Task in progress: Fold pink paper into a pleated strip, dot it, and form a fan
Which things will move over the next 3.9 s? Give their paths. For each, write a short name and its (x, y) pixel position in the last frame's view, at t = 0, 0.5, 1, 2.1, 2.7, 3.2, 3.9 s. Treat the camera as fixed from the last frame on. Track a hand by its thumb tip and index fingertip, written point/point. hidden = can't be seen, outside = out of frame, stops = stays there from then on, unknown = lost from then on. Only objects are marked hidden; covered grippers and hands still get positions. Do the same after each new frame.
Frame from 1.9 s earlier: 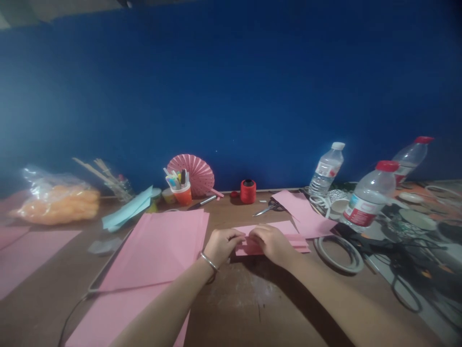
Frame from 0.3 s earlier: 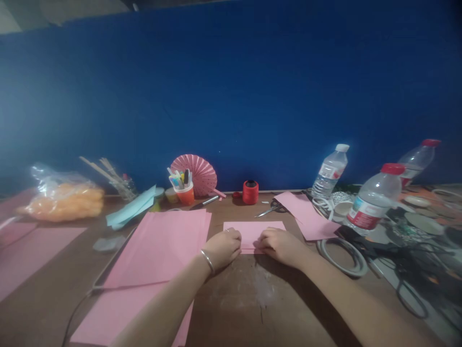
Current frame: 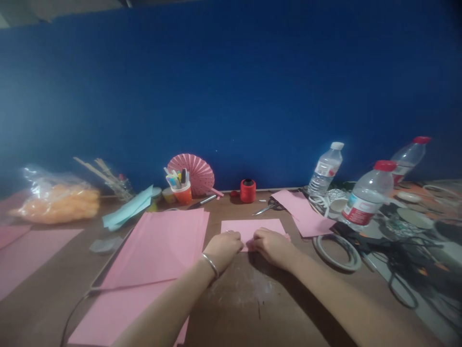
left hand: (241, 249)/(239, 252) (231, 247)/(232, 251) (243, 246)/(240, 249) (249, 250)/(249, 248) (250, 253)/(247, 247) (249, 254)/(250, 246) (244, 250)/(243, 241)

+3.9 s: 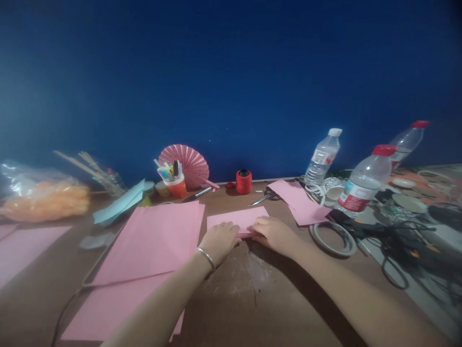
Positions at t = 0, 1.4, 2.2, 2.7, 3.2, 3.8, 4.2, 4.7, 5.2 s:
pink pleated paper sheet: (240, 222) (235, 225) (230, 227) (235, 229) (233, 232) (213, 235) (210, 236) (243, 225) (240, 221)
left hand: (239, 241)/(238, 232) (243, 242)/(237, 239) (242, 228)/(246, 228) (242, 227)/(247, 228) (245, 228)/(250, 230) (250, 229)/(255, 230) (248, 228)/(254, 229) (240, 226)/(243, 227) (245, 233)/(239, 234)
right hand: (254, 237)/(252, 234) (251, 240)/(252, 238) (257, 225)/(256, 219) (259, 219)/(255, 220) (259, 220)/(257, 221) (254, 227)/(253, 226) (257, 224)/(253, 223) (267, 212)/(266, 212) (253, 233)/(256, 234)

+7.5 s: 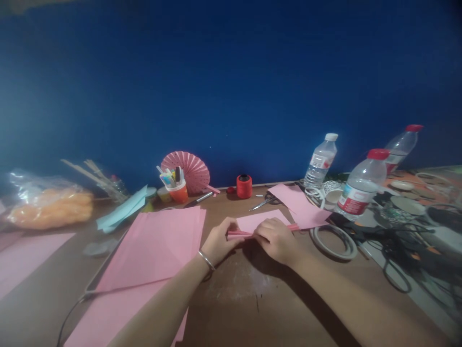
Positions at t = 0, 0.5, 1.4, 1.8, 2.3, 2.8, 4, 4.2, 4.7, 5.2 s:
pink pleated paper sheet: (258, 224) (266, 225) (265, 225) (259, 225) (244, 223) (243, 226) stops
left hand: (242, 237)/(238, 229) (244, 237)/(245, 235) (240, 237)/(248, 236) (242, 238)/(247, 239) (223, 225)/(226, 225) (240, 239)/(238, 241) unknown
right hand: (258, 233)/(258, 240) (254, 234)/(254, 238) (254, 236)/(254, 240) (252, 236)/(251, 240) (267, 223)/(267, 226) (254, 240)/(257, 241) (263, 241)/(258, 245) (246, 279)/(239, 247) (254, 282)/(246, 242) (281, 258)/(277, 232)

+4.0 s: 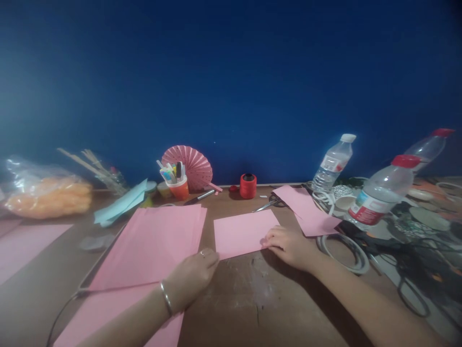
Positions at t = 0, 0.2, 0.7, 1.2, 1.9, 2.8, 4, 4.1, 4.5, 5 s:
pink pleated paper sheet: (247, 233) (248, 233) (247, 230) (248, 231) (246, 229) (247, 273) stops
right hand: (266, 248)/(261, 251) (247, 287)/(240, 252) (256, 292)/(249, 247) (285, 267)/(282, 238) (275, 241)/(279, 242) (260, 244)/(257, 244) (251, 249)/(246, 250) (260, 247)/(254, 250) (277, 244)/(276, 251) (272, 248)/(277, 251)

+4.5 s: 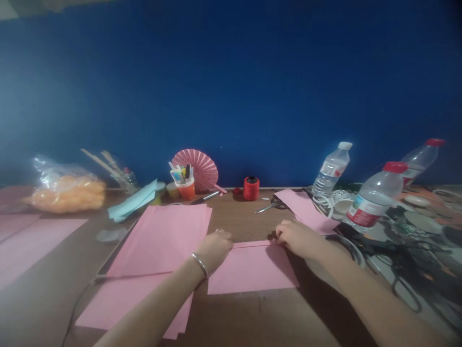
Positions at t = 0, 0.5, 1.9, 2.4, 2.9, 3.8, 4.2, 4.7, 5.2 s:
pink pleated paper sheet: (251, 266) (250, 267) (257, 233) (257, 226) (246, 253) (250, 255) (246, 260) (243, 264) (248, 252)
left hand: (229, 247)/(228, 254) (203, 255)/(208, 257) (244, 219)/(244, 220) (241, 216)/(243, 218) (227, 229)/(232, 215) (235, 247)/(241, 249) (225, 231)/(231, 232) (219, 253)/(225, 248) (229, 240)/(230, 238)
right hand: (278, 241)/(277, 248) (273, 244)/(278, 248) (266, 227)/(263, 226) (270, 223)/(267, 222) (269, 267)/(263, 267) (274, 262)/(263, 256) (266, 257)/(259, 254) (272, 262)/(267, 274) (280, 245)/(272, 253)

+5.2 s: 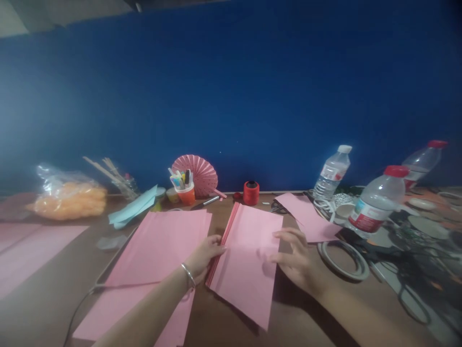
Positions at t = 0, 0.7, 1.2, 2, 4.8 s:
pink pleated paper sheet: (248, 260) (245, 250) (243, 249) (245, 254) (237, 273)
left hand: (229, 248)/(229, 245) (218, 240)/(217, 239) (213, 234)/(211, 233) (217, 242)/(219, 236) unknown
right hand: (280, 253)/(272, 261) (279, 244)/(274, 250) (279, 244)/(274, 248) (279, 246)/(275, 244) (256, 251)/(258, 253)

